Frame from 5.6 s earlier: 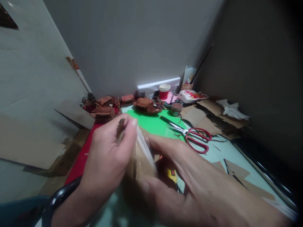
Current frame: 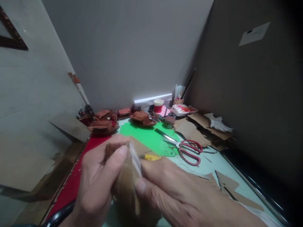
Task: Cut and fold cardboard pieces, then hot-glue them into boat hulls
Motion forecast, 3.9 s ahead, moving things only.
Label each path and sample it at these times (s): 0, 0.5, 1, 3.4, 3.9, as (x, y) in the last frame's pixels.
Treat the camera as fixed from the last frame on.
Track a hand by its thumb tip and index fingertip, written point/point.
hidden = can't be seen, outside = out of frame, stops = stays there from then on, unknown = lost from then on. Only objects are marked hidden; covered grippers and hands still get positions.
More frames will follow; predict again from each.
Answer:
brown cardboard boat hull: (129, 186) (131, 187) (125, 178) (129, 185) (140, 181)
left hand: (128, 144)/(135, 151) (127, 141)/(136, 138) unknown
right hand: (129, 184)/(127, 196) (134, 176)/(124, 180) (133, 169)/(118, 173) (156, 150)/(142, 153) (145, 147)/(138, 125)

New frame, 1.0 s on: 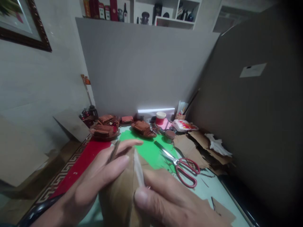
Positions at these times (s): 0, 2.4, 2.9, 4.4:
brown cardboard boat hull: (124, 192) (126, 200) (135, 196) (132, 192)
right hand: (133, 185)/(118, 186) (155, 168)/(141, 170) (144, 163)/(141, 141) (162, 183)/(139, 160)

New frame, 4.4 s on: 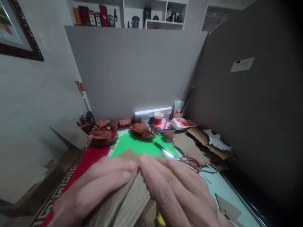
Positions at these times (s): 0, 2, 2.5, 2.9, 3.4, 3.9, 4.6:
brown cardboard boat hull: (129, 202) (147, 197) (134, 200) (133, 198) (134, 198) (136, 199) (137, 201)
right hand: (159, 188)/(134, 166) (149, 177)/(138, 160) (154, 186)/(142, 179) (149, 174)/(135, 168) (147, 167)/(145, 172) (152, 171)/(141, 174) (148, 173)/(144, 183)

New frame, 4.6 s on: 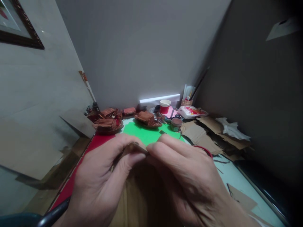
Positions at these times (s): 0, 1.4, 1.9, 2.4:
brown cardboard boat hull: (143, 192) (141, 194) (138, 194) (144, 184)
left hand: (143, 147)/(151, 155) (127, 132)/(129, 136) (128, 137)/(133, 141) (141, 136)/(132, 116)
right hand: (156, 161)/(151, 172) (151, 139)/(151, 158) (143, 154)/(153, 168) (147, 147)/(148, 155)

